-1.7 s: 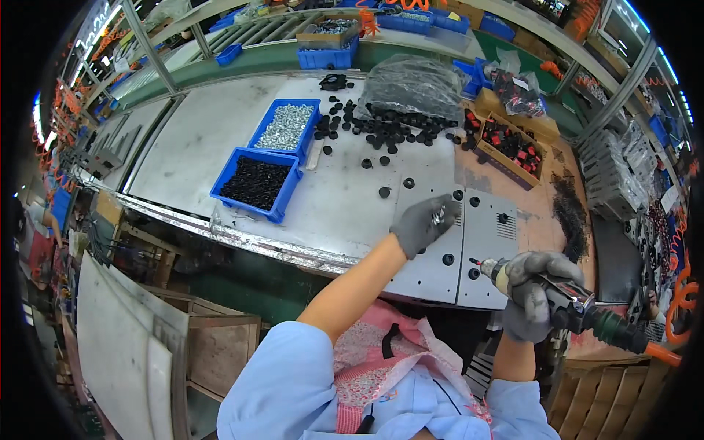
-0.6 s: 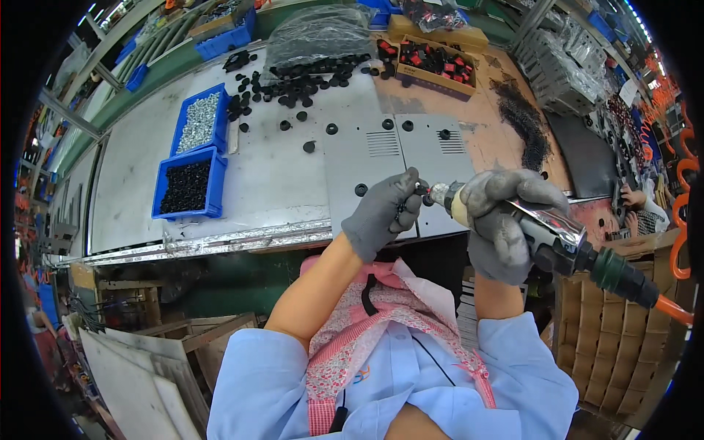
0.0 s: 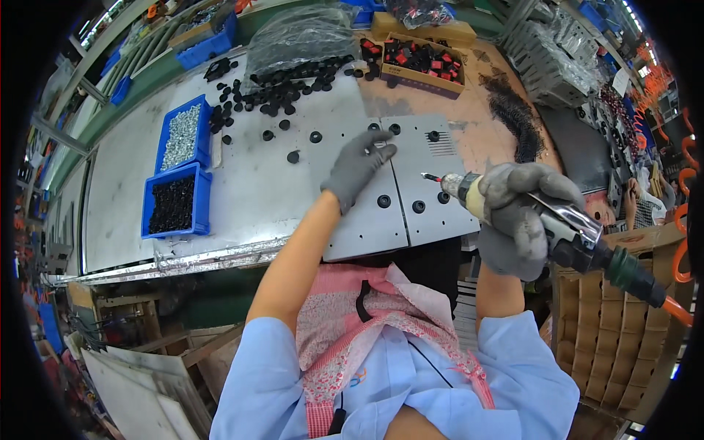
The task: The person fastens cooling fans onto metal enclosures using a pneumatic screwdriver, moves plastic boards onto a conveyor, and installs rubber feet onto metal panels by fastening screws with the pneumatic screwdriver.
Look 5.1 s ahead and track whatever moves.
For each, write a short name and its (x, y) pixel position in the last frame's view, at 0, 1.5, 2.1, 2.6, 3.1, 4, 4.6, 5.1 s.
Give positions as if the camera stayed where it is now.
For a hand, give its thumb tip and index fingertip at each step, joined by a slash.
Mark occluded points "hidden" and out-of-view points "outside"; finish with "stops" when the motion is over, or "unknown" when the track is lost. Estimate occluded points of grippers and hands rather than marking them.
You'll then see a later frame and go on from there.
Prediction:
pneumatic screwdriver: (556, 229) (459, 119) (544, 239) (559, 263) (558, 270) (571, 210) (496, 99) (488, 94)
handful of silver screws: hidden hidden (379, 179) (395, 207) hidden hidden hidden hidden
black rubber foot: (433, 136) (433, 136) (433, 136) (433, 136) (433, 136) (433, 137) (443, 125) (443, 127)
left hand: (396, 147)/(394, 141) (396, 136)/(390, 132) (378, 160)/(387, 154) (401, 180)/(413, 177) (410, 181)/(415, 219) (434, 143)/(425, 133) (444, 132)/(439, 128) (446, 133)/(440, 132)
right hand: (529, 233)/(553, 178) (417, 118)/(425, 94) (497, 226)/(519, 190) (522, 257)/(546, 207) (517, 257)/(551, 217) (548, 198)/(561, 159) (467, 92)/(475, 80) (464, 92)/(475, 80)

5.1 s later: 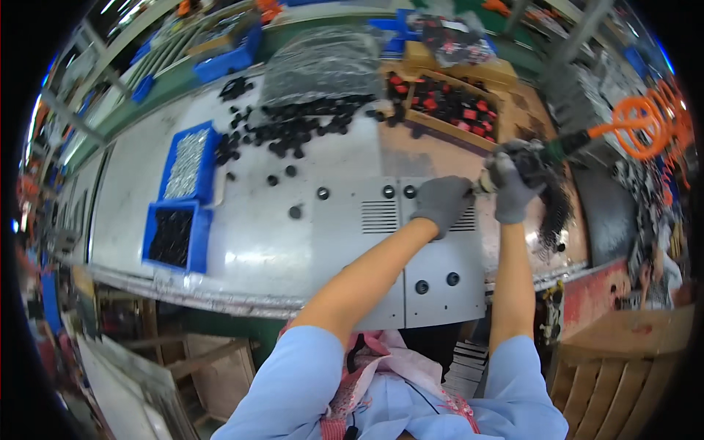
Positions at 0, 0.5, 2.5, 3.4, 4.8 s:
pneumatic screwdriver: (528, 164) (568, 264) (484, 350) (539, 387) (557, 332)
black rubber foot: (452, 278) (452, 278) (452, 278) (452, 278) (485, 301)
left hand: (473, 196)/(467, 193) (478, 180)/(476, 179) (435, 329)/(432, 336) (421, 338)/(425, 326) (485, 311)/(479, 302)
right hand: (501, 157)/(516, 144) (552, 252)/(555, 222) (482, 358)/(507, 334) (562, 411)/(576, 384) (535, 320)/(554, 296)

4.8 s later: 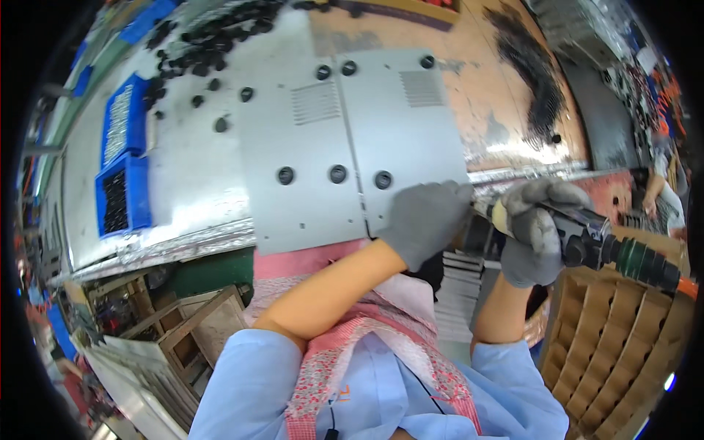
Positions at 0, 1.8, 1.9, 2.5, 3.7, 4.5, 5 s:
pneumatic screwdriver: (572, 235) (507, 431) (512, 431) (519, 350) outside outside outside
handful of silver screws: hidden hidden hidden hidden (345, 228) (327, 279) (325, 287)
black rubber foot: (383, 179) (383, 179) (383, 179) (390, 211) hidden (379, 220) (379, 220)
left hand: (469, 211)/(460, 200) (378, 234)/(400, 243) (384, 225)/(403, 229) (390, 222)/(387, 202) (324, 200)/(365, 194) (324, 218)/(332, 288) (316, 231)/(334, 295)
right hand: (538, 216)/(560, 182) (486, 422)/(549, 420) (491, 420)/(555, 421) (475, 328)/(518, 271) outside/(514, 396) outside outside

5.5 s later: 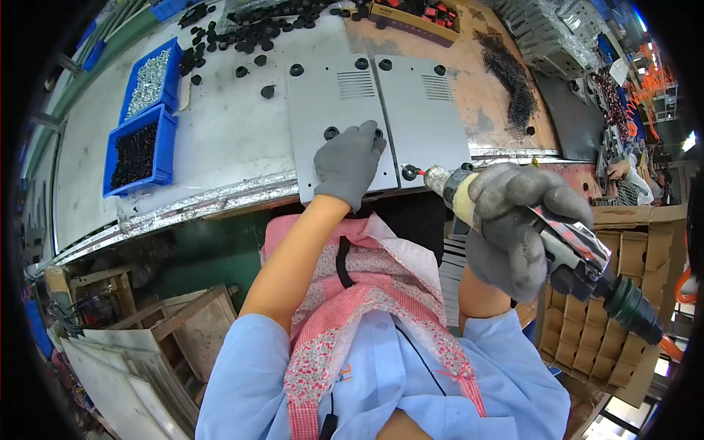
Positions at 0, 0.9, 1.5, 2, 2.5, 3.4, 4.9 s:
pneumatic screwdriver: (550, 242) (483, 165) (534, 240) (505, 253) (493, 260) (493, 260) (346, 89)
black rubber foot: (376, 134) (390, 174) (386, 174) (383, 174) (383, 174) (383, 174) hidden
black rubber foot: (331, 133) (331, 133) (331, 133) (331, 133) (331, 133) (331, 133) (314, 185)
left hand: (382, 142)/(370, 129) (392, 184)/(385, 172) (342, 154)/(374, 156) (342, 177)/(362, 192) (333, 175)/(357, 203) (332, 156)/(356, 171) (327, 194)/(319, 177)
right hand: (530, 258)/(578, 186) (420, 159)/(426, 128) (499, 254)/(528, 182) (475, 286)/(511, 201) (462, 293)/(499, 204) (474, 292)/(528, 207) (316, 121)/(307, 95)

